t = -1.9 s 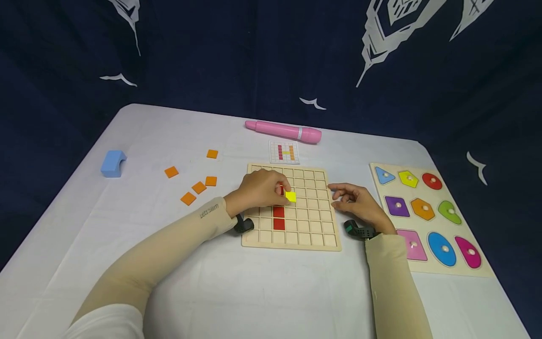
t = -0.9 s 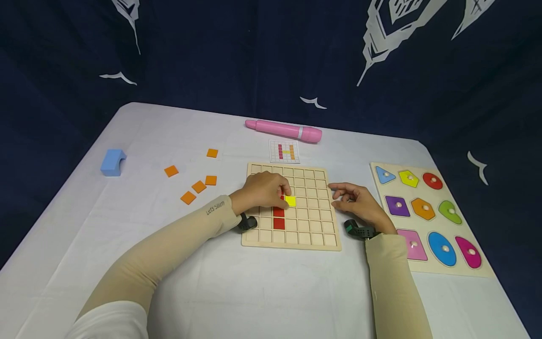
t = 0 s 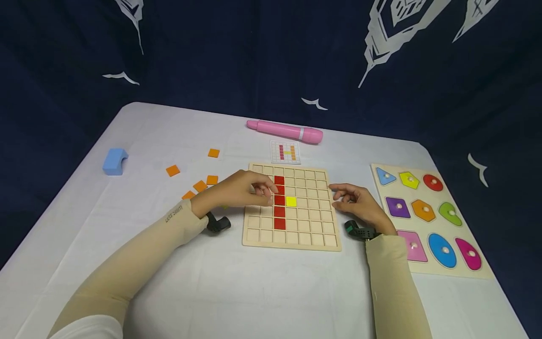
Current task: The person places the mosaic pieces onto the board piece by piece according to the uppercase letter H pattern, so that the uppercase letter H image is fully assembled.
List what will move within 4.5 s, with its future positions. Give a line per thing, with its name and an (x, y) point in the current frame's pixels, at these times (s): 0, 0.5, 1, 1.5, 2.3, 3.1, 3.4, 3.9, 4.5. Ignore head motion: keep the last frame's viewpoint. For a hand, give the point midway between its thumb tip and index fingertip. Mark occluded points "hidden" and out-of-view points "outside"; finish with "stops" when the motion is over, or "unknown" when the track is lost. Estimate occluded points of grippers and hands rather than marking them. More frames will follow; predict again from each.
yellow square tile: hidden (225, 202) (225, 202) (225, 202) (229, 200) (259, 195) (279, 202) (304, 212) (309, 202)
left hand: (278, 199) (247, 194) (233, 190) (227, 200) (230, 201) (260, 198) (280, 203) (304, 213) (311, 203)

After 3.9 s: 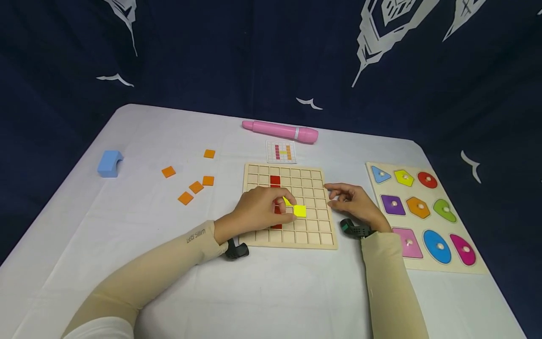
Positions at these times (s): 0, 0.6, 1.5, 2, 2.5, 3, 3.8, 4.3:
yellow square tile: (300, 211) (305, 201) (299, 202) stops
left hand: (300, 212) (307, 202) (302, 202) (308, 204) (288, 198) (232, 173) (193, 161) (174, 163)

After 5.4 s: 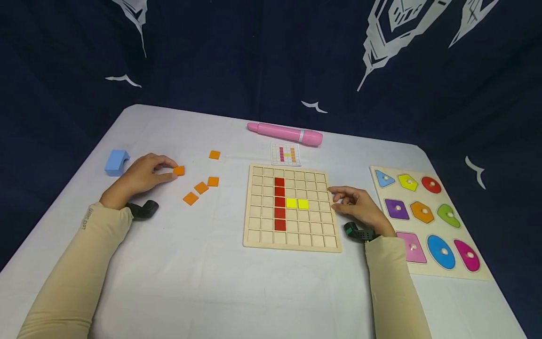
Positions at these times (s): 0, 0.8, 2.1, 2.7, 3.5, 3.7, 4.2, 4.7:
orange square tile: (179, 170) (203, 163) (285, 168) (309, 174) (312, 182) stops
left hand: (181, 172) (205, 165) (289, 170) (313, 175) (315, 182) stops

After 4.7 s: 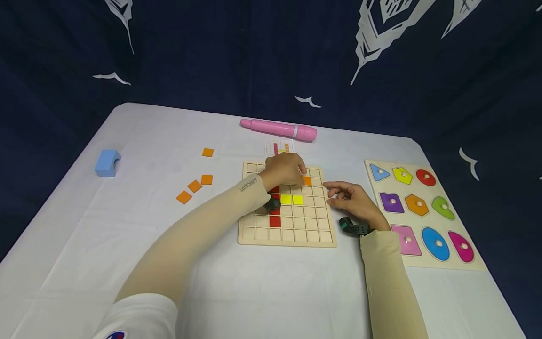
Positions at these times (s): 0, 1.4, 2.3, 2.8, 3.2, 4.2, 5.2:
orange square tile: (207, 153) (207, 153) (207, 153) (209, 154) (210, 152) (227, 141) (278, 155)
left hand: (309, 180) (230, 133) (210, 150) (210, 155) (212, 153) (230, 142) (281, 156)

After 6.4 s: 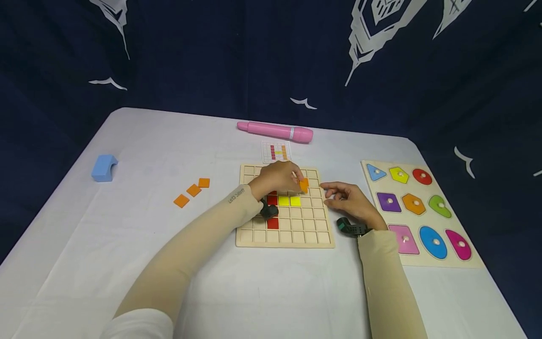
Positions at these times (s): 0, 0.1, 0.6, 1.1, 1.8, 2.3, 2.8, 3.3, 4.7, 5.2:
orange square tile: (204, 183) (204, 183) (204, 183) (204, 183) (204, 183) (204, 183) (204, 183) (204, 183) (211, 174) (224, 173)
left hand: (307, 187) (306, 189) (306, 191) (306, 191) (277, 186) (241, 177) (220, 170) (206, 179) (213, 173) (225, 175)

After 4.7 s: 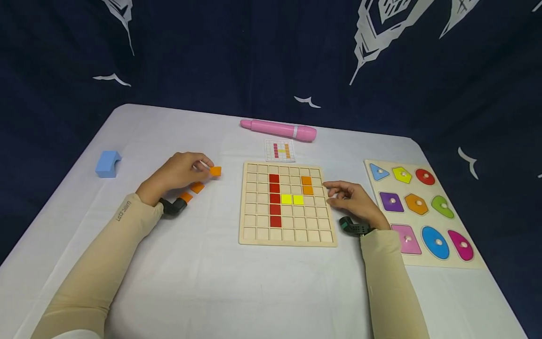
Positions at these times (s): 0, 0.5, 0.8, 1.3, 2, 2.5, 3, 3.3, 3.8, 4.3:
orange square tile: (215, 171) (228, 171) (238, 178) (262, 186) (307, 197) (320, 201) (312, 199) stops
left hand: (217, 171) (229, 173) (239, 179) (265, 186) (308, 197) (322, 201) (316, 199) stops

